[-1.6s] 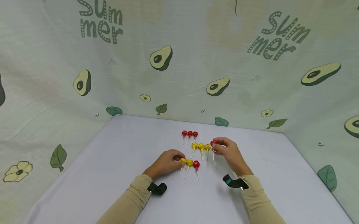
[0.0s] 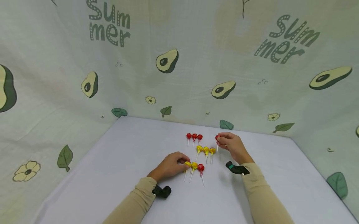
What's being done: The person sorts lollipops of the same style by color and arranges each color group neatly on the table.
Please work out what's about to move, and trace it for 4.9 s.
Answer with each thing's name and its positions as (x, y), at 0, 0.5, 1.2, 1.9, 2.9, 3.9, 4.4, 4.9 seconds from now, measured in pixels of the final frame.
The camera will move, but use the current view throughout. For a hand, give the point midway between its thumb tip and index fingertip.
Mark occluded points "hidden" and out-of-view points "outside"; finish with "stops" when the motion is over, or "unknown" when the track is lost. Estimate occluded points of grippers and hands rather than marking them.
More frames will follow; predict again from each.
red lollipop: (218, 139) (215, 138) (211, 137) (208, 137) (205, 139) stops
right hand: (220, 137) (218, 136) (213, 135) (210, 136) (208, 137) (210, 137) (215, 138) (217, 144)

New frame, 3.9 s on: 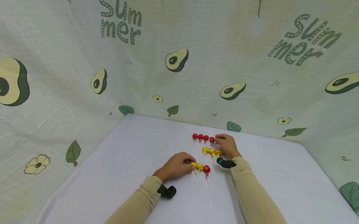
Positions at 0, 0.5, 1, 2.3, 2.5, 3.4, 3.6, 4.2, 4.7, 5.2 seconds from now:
yellow lollipop: (194, 166) (194, 166) (194, 166) (194, 166) (194, 166) (194, 165) (193, 165) (194, 164) (191, 160) (191, 158)
left hand: (196, 168) (196, 167) (196, 167) (196, 168) (196, 167) (196, 166) (196, 166) (196, 164) (194, 160) (194, 159)
right hand: (217, 139) (223, 140) (224, 146) (211, 169) (209, 170) stops

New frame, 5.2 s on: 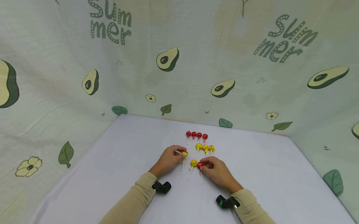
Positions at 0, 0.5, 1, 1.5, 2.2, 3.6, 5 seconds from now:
yellow lollipop: (185, 155) (185, 151) (186, 147) (187, 144) (190, 143) (194, 145) (194, 147)
left hand: (187, 155) (186, 149) (188, 146) (189, 144) (191, 142) (196, 145) (194, 145)

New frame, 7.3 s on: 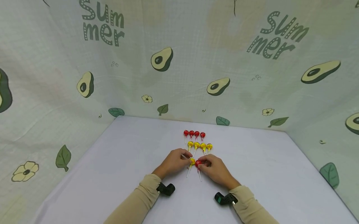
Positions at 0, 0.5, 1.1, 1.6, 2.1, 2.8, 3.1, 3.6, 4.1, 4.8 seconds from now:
red lollipop: (198, 164) (198, 164) (199, 164) (199, 164) (199, 164) (201, 162) (202, 161) (204, 160) (207, 158) (211, 152)
right hand: (200, 166) (200, 165) (201, 166) (201, 166) (201, 165) (203, 162) (204, 161) (205, 160) (209, 157) (214, 150)

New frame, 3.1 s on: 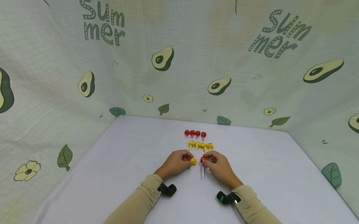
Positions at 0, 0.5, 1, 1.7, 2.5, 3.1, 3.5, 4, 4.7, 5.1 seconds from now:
red lollipop: (203, 161) (205, 160) (208, 157) (212, 151) (216, 136) (214, 132) (214, 133) (211, 135) (209, 137) (208, 137)
right hand: (205, 161) (206, 160) (210, 157) (215, 150) (220, 133) (217, 129) (217, 130) (213, 132) (211, 135) (211, 135)

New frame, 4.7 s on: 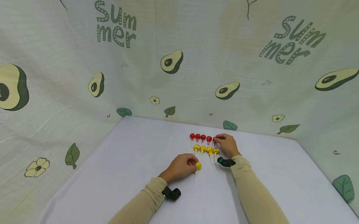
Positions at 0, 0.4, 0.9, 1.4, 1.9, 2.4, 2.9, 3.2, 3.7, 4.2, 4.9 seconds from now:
yellow lollipop: (198, 167) (198, 167) (198, 167) (198, 167) (198, 167) (198, 166) (198, 166) (197, 166) (197, 164) (196, 164) (193, 160)
left hand: (199, 168) (199, 168) (199, 168) (199, 167) (199, 168) (199, 167) (199, 167) (198, 166) (198, 165) (198, 164) (195, 159)
right hand: (217, 139) (217, 139) (217, 139) (217, 138) (217, 138) (219, 138) (219, 139) (220, 139) (226, 142) (230, 150) (232, 155)

